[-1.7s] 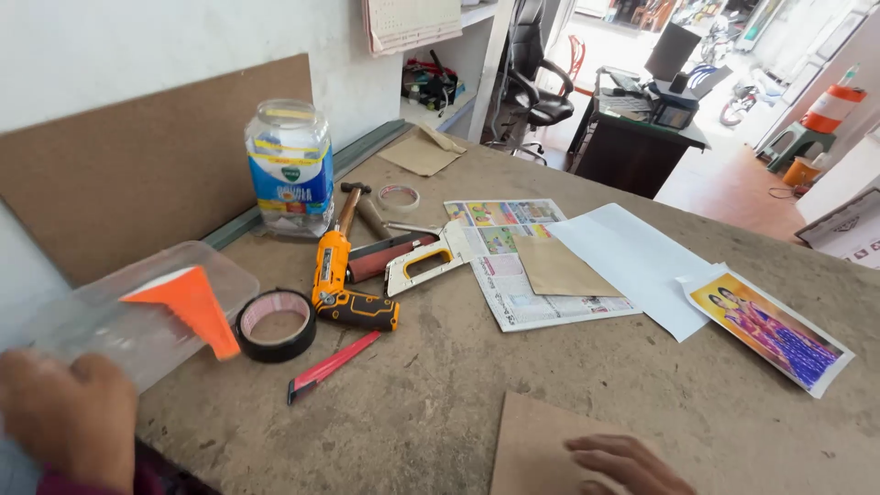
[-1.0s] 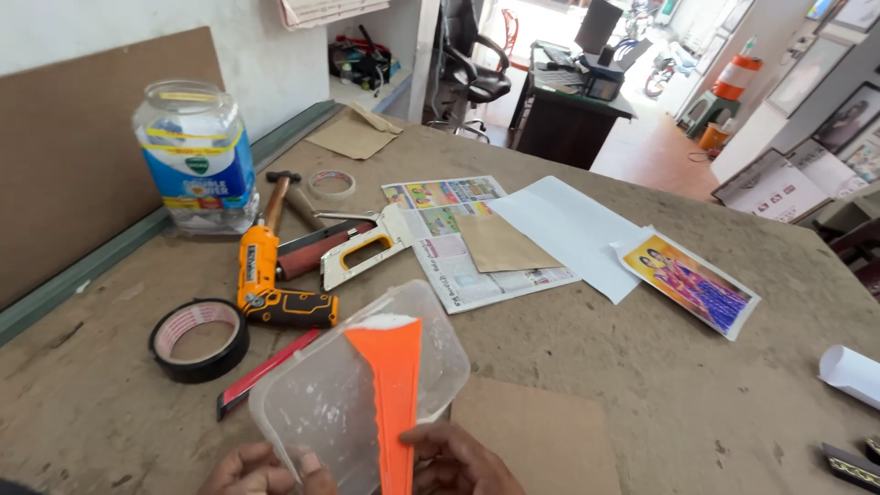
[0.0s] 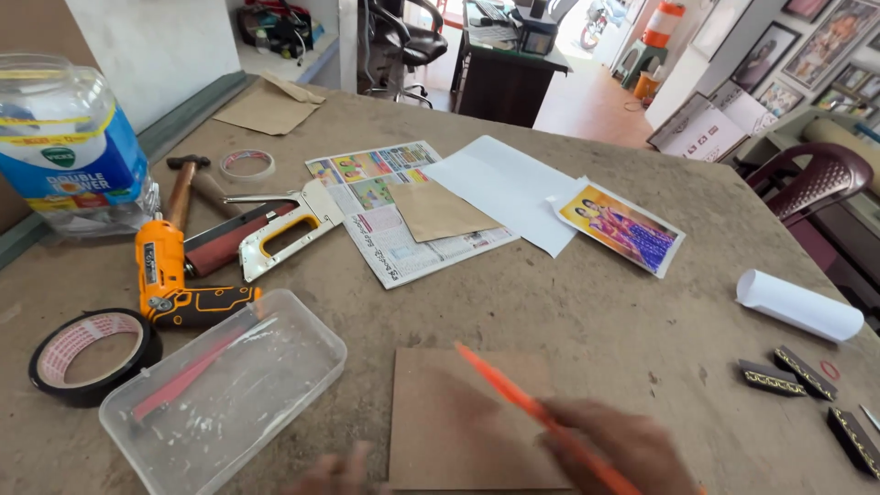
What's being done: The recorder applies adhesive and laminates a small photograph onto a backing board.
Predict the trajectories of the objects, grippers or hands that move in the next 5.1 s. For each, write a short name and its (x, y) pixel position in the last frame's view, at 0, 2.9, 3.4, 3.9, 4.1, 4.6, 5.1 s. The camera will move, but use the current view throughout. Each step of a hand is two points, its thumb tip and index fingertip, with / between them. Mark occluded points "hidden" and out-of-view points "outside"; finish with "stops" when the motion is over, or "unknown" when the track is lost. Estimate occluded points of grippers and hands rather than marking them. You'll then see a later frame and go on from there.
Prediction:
orange plastic scraper: (529, 408) (468, 439) (526, 407) (562, 389) (422, 420) (513, 427) (622, 357)
small brown backing board: (467, 419) (504, 426) (505, 420) (505, 418) (509, 403) (510, 418) (514, 420)
right hand: (560, 432)/(562, 393) (445, 438)/(444, 421) (518, 431)/(511, 413) (523, 401)/(520, 387) (444, 420)/(445, 402) (510, 446)/(500, 414) (661, 355)/(639, 356)

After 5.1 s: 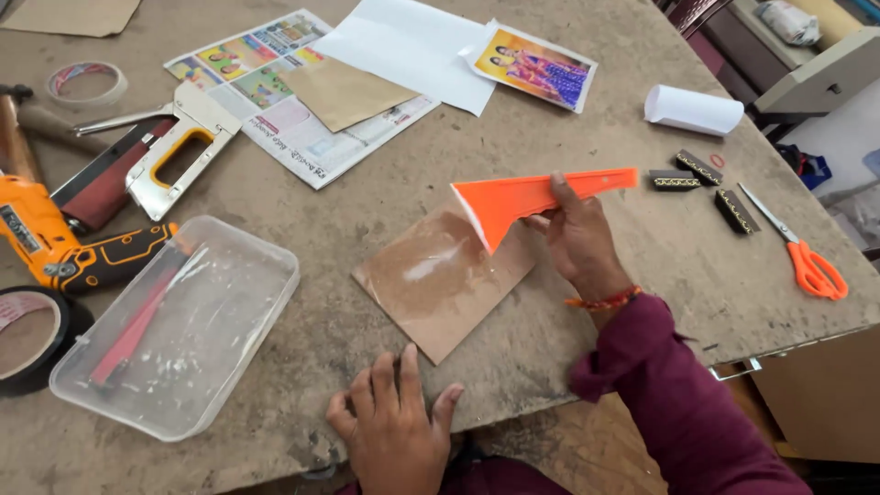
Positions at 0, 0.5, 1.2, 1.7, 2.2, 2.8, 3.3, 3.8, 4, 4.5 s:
orange plastic scraper: (529, 197) (514, 276) (559, 249) (593, 285) (611, 255) (615, 280) (608, 267) stops
small brown backing board: (445, 279) (449, 295) (449, 305) stops
blue and silver glue pouch: hidden hidden hidden hidden outside (319, 470) (311, 462) (315, 469) (321, 464) (329, 454)
left hand: (452, 394)/(406, 355) (421, 377)/(376, 335) (368, 493)/(360, 493) (421, 412)/(391, 375) outside (362, 415)/(335, 350) (412, 395)/(339, 354) (358, 391)/(351, 379) (393, 371)/(348, 341) (382, 362)/(367, 357)
right hand: (560, 184)/(543, 191) (511, 269)/(506, 261) (570, 246)/(551, 256) (636, 275)/(616, 277) (653, 247)/(636, 254) (652, 266)/(634, 268) (642, 258)/(624, 263) (642, 258)/(624, 265) stops

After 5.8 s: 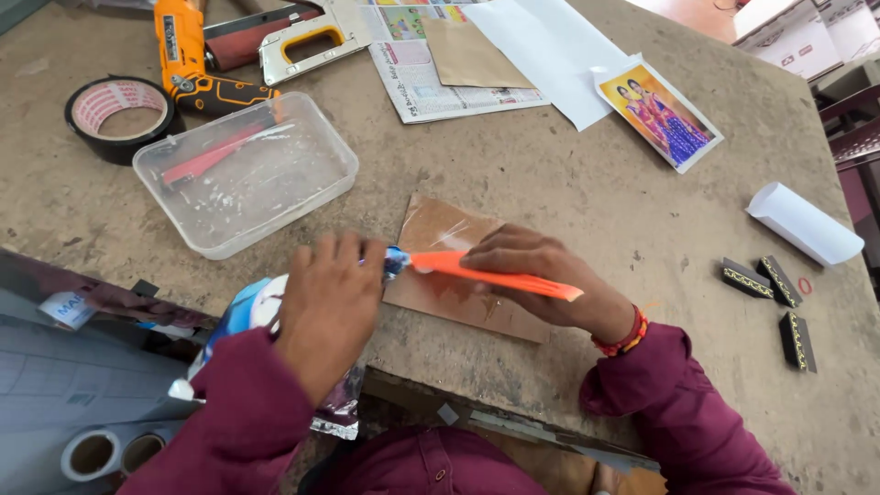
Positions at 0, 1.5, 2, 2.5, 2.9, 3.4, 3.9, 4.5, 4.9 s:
orange plastic scraper: (484, 272) (494, 273) (552, 269) (549, 287) (503, 290) (477, 341) (443, 345) (452, 334) (432, 400)
small brown backing board: (467, 268) (467, 268) (467, 268) (476, 294) (465, 304) (462, 301) (470, 305) (422, 304) (414, 311)
left hand: (363, 281)/(369, 257) (365, 319)/(344, 301) (349, 418)/(349, 406) (411, 366)/(394, 327) (419, 438)/(418, 380) (407, 420)/(425, 376) (369, 409)/(421, 388) (301, 402)/(386, 385) (282, 397)/(380, 382)
right hand: (487, 286)/(474, 258) (496, 296)/(488, 266) (533, 282)/(527, 263) (513, 297)/(507, 277) (486, 313)/(484, 299) (465, 337)/(460, 304) (467, 337)/(468, 313) (427, 347)/(417, 323) (452, 385)/(428, 360)

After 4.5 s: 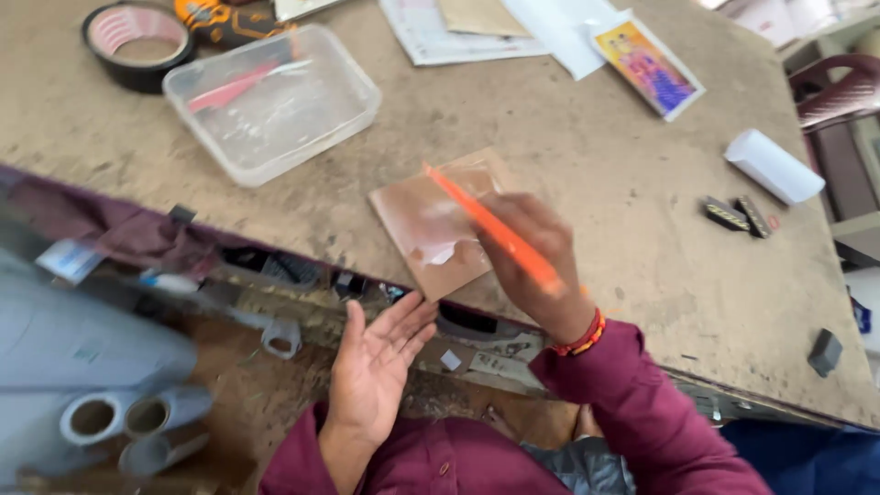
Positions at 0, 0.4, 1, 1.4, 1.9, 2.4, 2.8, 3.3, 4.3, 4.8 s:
orange plastic scraper: (492, 230) (468, 301) (524, 179) (557, 232) (375, 219) (477, 221) (552, 203) (586, 237) (582, 233) (494, 313)
small brown backing board: (447, 224) (435, 234) (447, 249) (457, 250) (468, 248) (452, 251) (440, 250) (482, 262) (486, 252) (487, 249)
left hand: (344, 307)/(417, 297) (322, 307)/(410, 297) (405, 328)/(448, 314) (451, 331)/(448, 313) (465, 330)/(478, 327) (407, 320)/(422, 317) (439, 318)/(451, 319) (399, 292)/(414, 308) (402, 293)/(428, 299) (409, 300)/(432, 306)
right hand: (469, 243)/(460, 220) (485, 287)/(464, 263) (553, 162)/(536, 164) (559, 227)/(542, 219) (394, 229)/(400, 213) (464, 227)/(460, 208) (540, 202)/(521, 212) (601, 230)/(574, 228) (607, 228)/(577, 223) (487, 315)/(490, 276)

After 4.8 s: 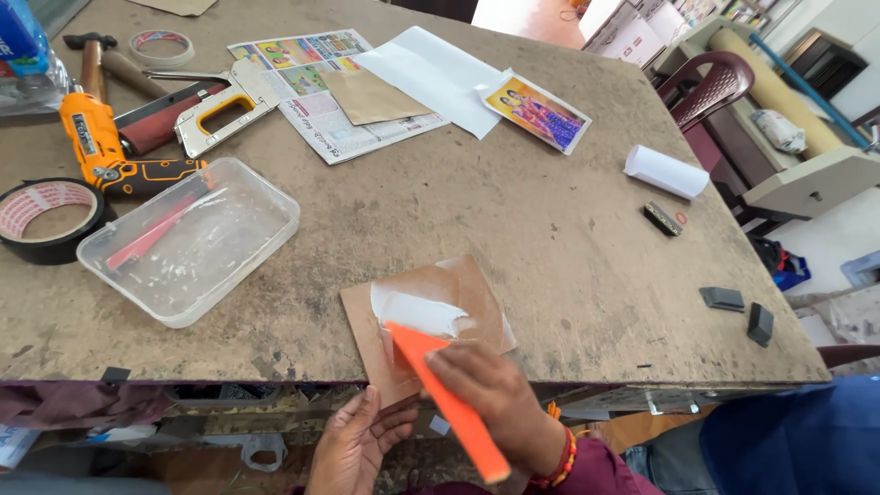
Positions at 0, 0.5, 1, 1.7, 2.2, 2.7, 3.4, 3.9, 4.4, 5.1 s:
orange plastic scraper: (443, 389) (517, 305) (499, 296) (487, 309) (427, 450) (466, 340) (503, 343) (470, 308) (413, 405) (478, 340)
left hand: (370, 389)/(396, 387) (372, 389)/(400, 389) (372, 387)/(401, 384) (378, 384)/(403, 386) (313, 387)/(386, 386) (336, 386)/(392, 387) (361, 388)/(383, 385) (362, 386)/(385, 381) (362, 387)/(386, 383) (346, 390)/(385, 388)
right hand: (438, 391)/(430, 355) (499, 297)/(499, 299) (481, 286)/(489, 309) (451, 316)/(444, 296) (406, 414)/(380, 381) (472, 343)/(453, 322) (507, 357)/(487, 334) (434, 335)/(423, 299) (410, 364)/(405, 338) (443, 342)/(432, 324)

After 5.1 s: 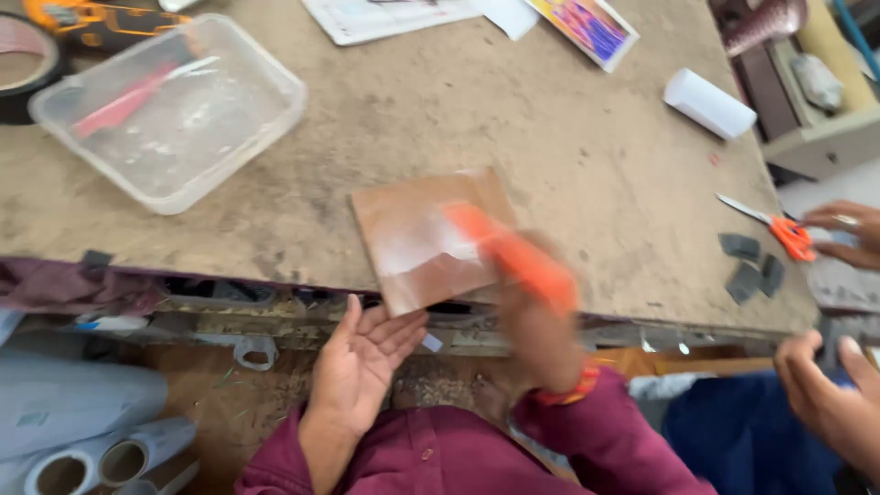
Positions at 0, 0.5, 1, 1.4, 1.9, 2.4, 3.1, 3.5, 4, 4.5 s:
orange plastic scraper: (512, 254) (448, 294) (563, 251) (518, 297) (556, 219) (526, 178) (538, 243) (520, 235) (530, 223) (565, 185)
small brown backing board: (437, 239) (443, 220) (430, 224) (435, 229) (442, 225) (433, 226) (440, 222) (439, 217) (435, 219) (417, 232)
left hand: (355, 294)/(395, 296) (334, 285)/(404, 294) (372, 296)/(387, 295) (371, 291)/(388, 290) (313, 289)/(399, 298) (361, 291)/(396, 293) (337, 276)/(401, 285) (318, 271)/(398, 279) (356, 277)/(391, 284) (326, 288)/(343, 285)
right hand: (472, 252)/(460, 233) (461, 297)/(448, 255) (551, 256)/(534, 234) (496, 280)/(480, 245) (519, 230)/(501, 224) (502, 183)/(500, 191) (485, 231)/(488, 202) (487, 233)/(467, 205) (518, 228)/(502, 224) (546, 194)/(525, 175)

